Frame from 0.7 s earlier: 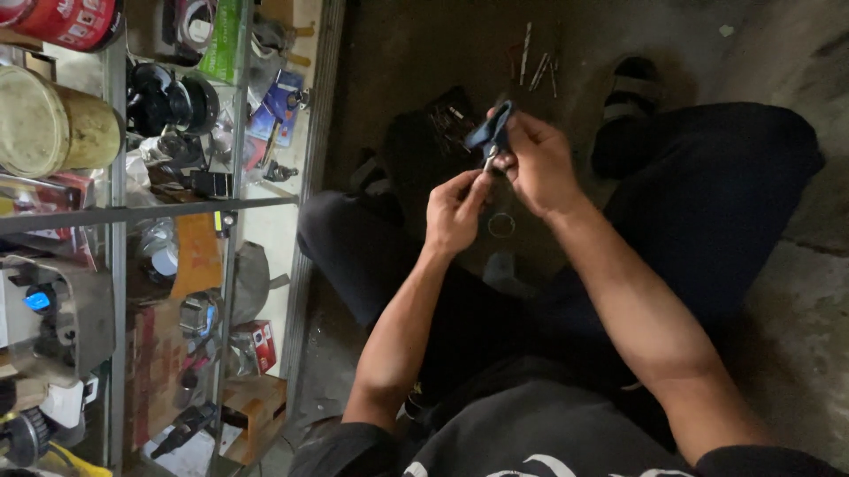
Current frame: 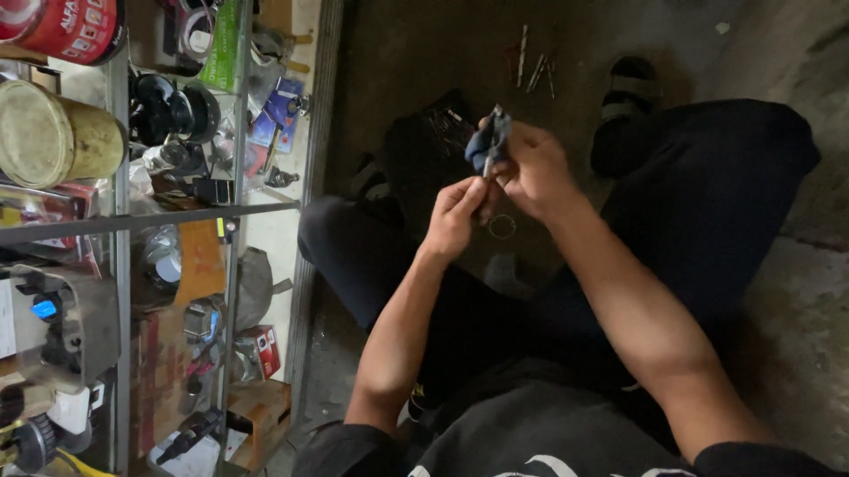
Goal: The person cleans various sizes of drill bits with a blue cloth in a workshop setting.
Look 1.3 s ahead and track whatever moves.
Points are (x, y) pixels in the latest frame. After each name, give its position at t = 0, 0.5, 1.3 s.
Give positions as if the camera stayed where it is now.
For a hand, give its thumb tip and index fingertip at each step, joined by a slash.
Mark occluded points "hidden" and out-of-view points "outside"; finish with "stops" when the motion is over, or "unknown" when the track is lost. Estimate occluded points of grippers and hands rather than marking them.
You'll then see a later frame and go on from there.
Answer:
left hand: (481, 179)/(491, 205) (477, 181)/(490, 197) (497, 182)/(492, 183)

